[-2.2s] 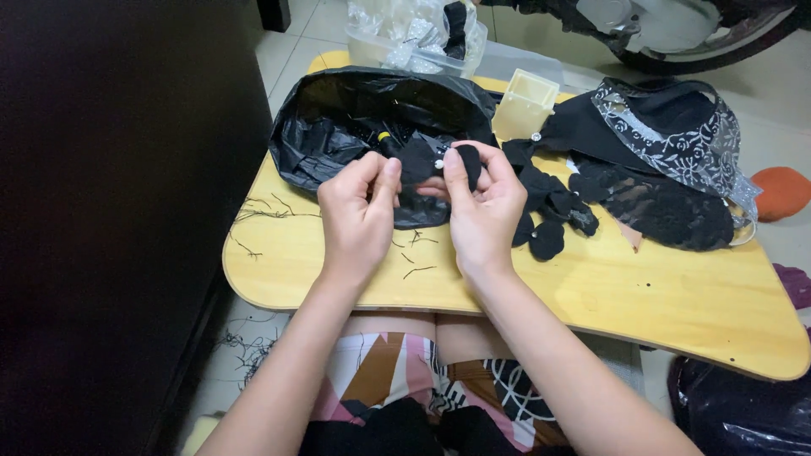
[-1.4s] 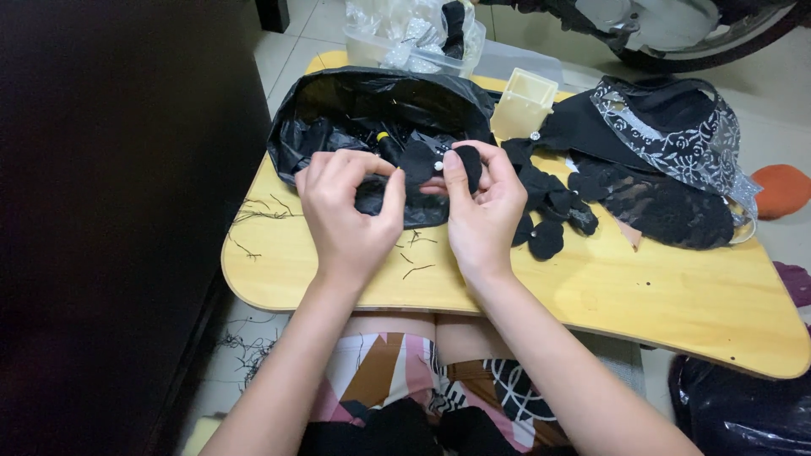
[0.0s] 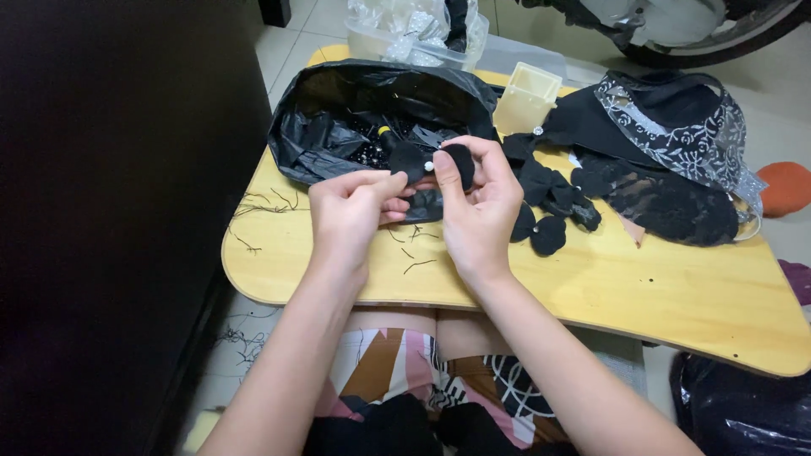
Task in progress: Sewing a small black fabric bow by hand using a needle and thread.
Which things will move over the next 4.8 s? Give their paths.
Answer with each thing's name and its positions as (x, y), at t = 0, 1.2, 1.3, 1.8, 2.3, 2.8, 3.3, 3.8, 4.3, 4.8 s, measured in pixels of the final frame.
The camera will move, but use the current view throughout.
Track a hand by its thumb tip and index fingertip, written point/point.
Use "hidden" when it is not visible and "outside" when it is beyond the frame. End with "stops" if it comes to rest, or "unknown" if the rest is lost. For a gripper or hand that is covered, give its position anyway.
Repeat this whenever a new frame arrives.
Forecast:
small black fabric bow with pearl: (430, 165) (435, 160) (436, 160) (428, 163) (436, 163) (433, 164) (425, 173) (435, 171) (397, 169) (389, 180)
left hand: (403, 181)/(399, 178) (364, 181)/(366, 178) (340, 183)/(345, 183) (419, 179)/(405, 172) (399, 175)/(387, 193) (443, 181)/(416, 175) (420, 175)/(413, 185) (429, 213)/(408, 174) (382, 168)/(388, 170) (378, 176)/(382, 181)
right hand: (442, 154)/(446, 142) (450, 151)/(449, 140) (449, 150)/(449, 139) (448, 152)/(448, 141) (451, 151)/(448, 143) (449, 152)/(448, 143) (436, 157)/(436, 149) (448, 156)/(446, 149) (399, 169)/(401, 150) (452, 154)/(448, 172)

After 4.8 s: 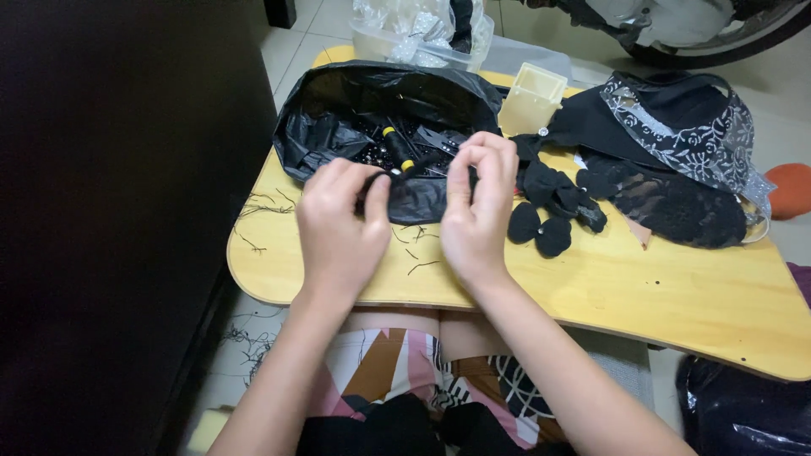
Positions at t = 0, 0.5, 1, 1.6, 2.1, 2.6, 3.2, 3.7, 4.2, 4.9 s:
small black fabric bow with pearl: (393, 181) (426, 178) (447, 159) (438, 166) (435, 183) (430, 176) (423, 168) (428, 165) (433, 156) (435, 157)
left hand: (382, 177)/(386, 182) (407, 191)/(409, 202) (378, 167)/(384, 180) (421, 183)/(418, 185) (414, 183)/(415, 191) (386, 183)/(393, 186) (421, 178)/(417, 175) (411, 167)/(403, 178) (384, 158)/(377, 172) (398, 175)/(402, 169)
right hand: (455, 155)/(452, 173) (426, 165)/(414, 199) (451, 148)/(430, 183) (437, 159)/(429, 177) (424, 172)/(415, 160) (425, 169)/(418, 157) (425, 161)/(414, 188) (431, 154)/(422, 198) (436, 150)/(425, 190) (439, 153)/(426, 187)

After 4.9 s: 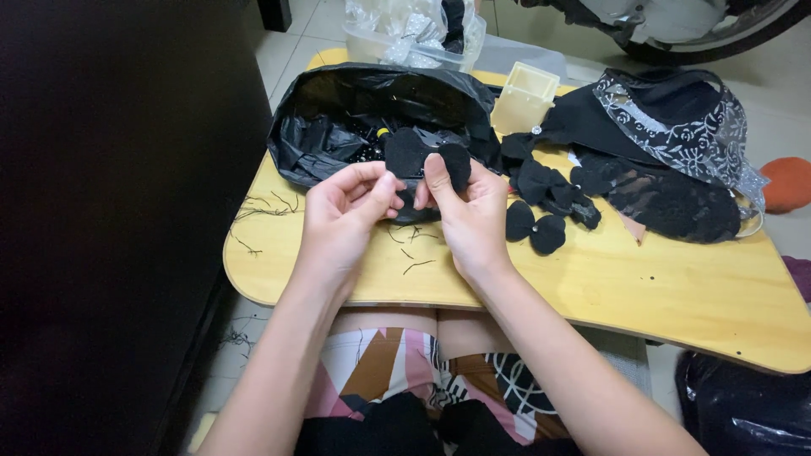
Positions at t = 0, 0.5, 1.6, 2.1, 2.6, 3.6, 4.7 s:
small black fabric bow with pearl: (427, 158) (422, 159) (434, 154) (415, 164) (408, 173) (355, 185) (371, 191)
left hand: (392, 177)/(396, 170) (397, 177)/(389, 175) (310, 185)/(312, 193) (384, 180)/(389, 177) (373, 178)/(373, 186) (344, 160)/(355, 180) (358, 170)/(374, 189)
right hand: (431, 154)/(419, 189) (425, 158)/(414, 197) (440, 147)/(427, 186) (417, 157)/(409, 201) (438, 148)/(416, 189) (429, 163)/(419, 177) (406, 181)/(403, 186)

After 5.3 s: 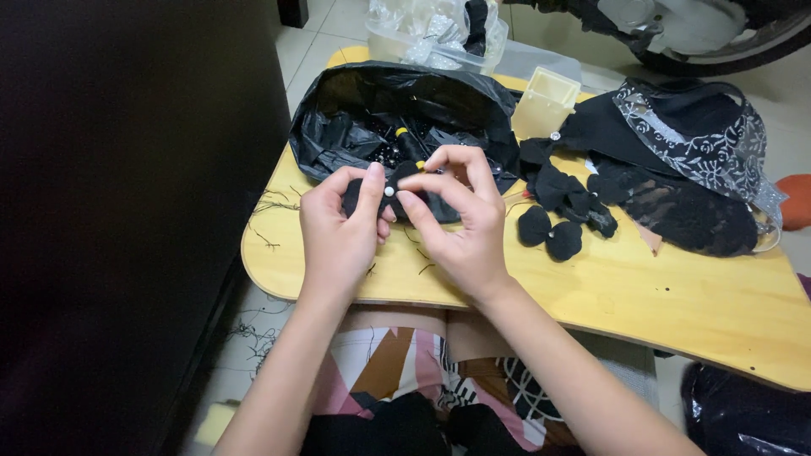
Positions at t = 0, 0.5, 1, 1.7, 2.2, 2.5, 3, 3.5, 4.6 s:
small black fabric bow with pearl: (389, 191) (371, 187) (365, 182) (364, 187) (359, 186) (366, 189) (382, 195) stops
black thread snips: hidden (457, 149) (466, 155) (403, 166) (400, 190) (404, 200) (397, 188) (411, 189) (413, 199)
left hand: (377, 167)/(390, 189) (357, 165)/(373, 184) (350, 175)/(359, 179) (350, 179)/(362, 183) (346, 173)/(348, 183) (358, 171)/(366, 183) (375, 177)/(378, 190) (370, 172)/(375, 187) (379, 175)/(387, 189)
right hand: (404, 190)/(403, 185) (465, 159)/(449, 179) (469, 162)/(469, 148) (423, 162)/(386, 165) (418, 171)/(388, 182) (400, 187)/(395, 211) (397, 181)/(389, 211) (422, 168)/(405, 204) (425, 175)/(410, 207)

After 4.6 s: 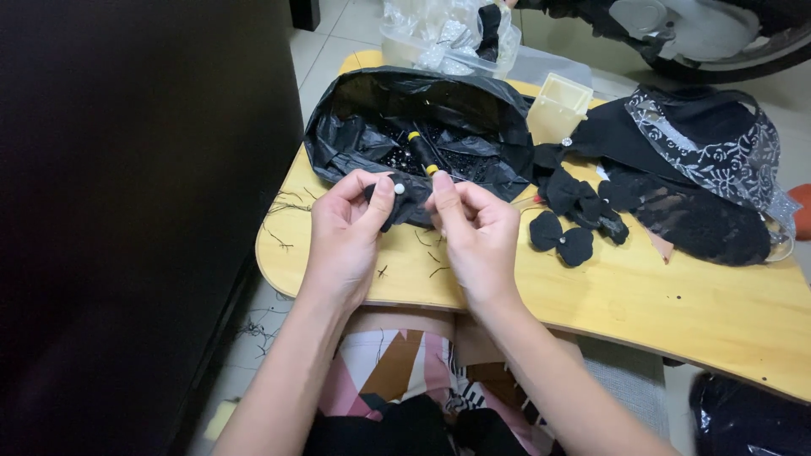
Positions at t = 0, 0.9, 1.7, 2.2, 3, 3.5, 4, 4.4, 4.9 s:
small black fabric bow with pearl: (398, 193) (399, 188) (395, 190) (396, 193) (383, 188) (392, 192) (401, 199) (422, 192) (429, 187)
black thread snips: (427, 200) (477, 150) stops
left hand: (393, 175)/(400, 190) (388, 181)/(396, 181) (381, 180)/(391, 180) (385, 182)/(397, 183) (370, 176)/(382, 185) (380, 181)/(390, 184) (392, 187)/(397, 190) (366, 178)/(381, 190) (372, 178)/(378, 187)
right hand: (439, 177)/(423, 208) (399, 201)/(408, 189) (417, 181)/(418, 174) (412, 184)/(414, 192) (423, 185)/(419, 195) (469, 159)/(461, 164) (485, 153)/(476, 162) (431, 176)/(428, 192) (441, 169)/(434, 188)

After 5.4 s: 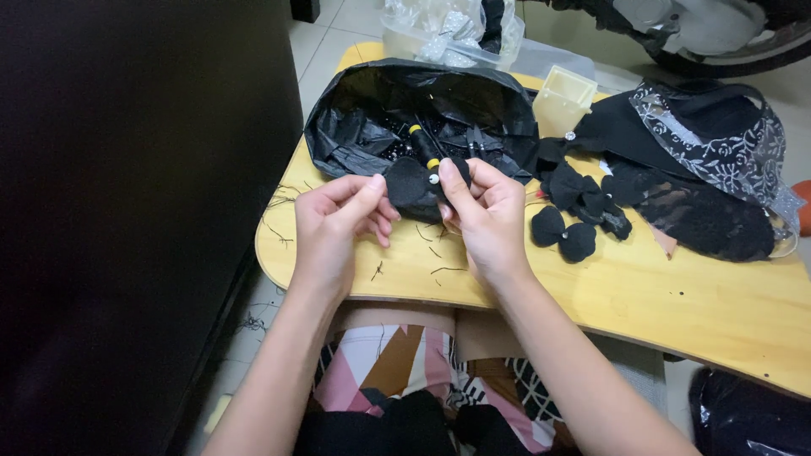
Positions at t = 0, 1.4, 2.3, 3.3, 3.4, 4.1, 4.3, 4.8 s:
small black fabric bow with pearl: (431, 180) (418, 190) hidden hidden hidden hidden hidden hidden
black fabric flower with rhinestone: (587, 201) (587, 201) (602, 198) (619, 200) (619, 200) (615, 212) (607, 209) (421, 190)
left hand: (379, 179)/(390, 190) (401, 188)/(399, 182) (578, 205)/(587, 194) (579, 180)/(583, 197) (579, 181)/(583, 197) (568, 201)/(574, 203) (564, 198)/(562, 206) (359, 188)/(353, 195)
right hand: (443, 161)/(436, 179) (433, 179)/(429, 178) (598, 228)/(607, 208) (691, 185)/(658, 209) (699, 183)/(654, 207) (608, 212)/(608, 233) (602, 212)/(604, 236) (418, 185)/(423, 214)

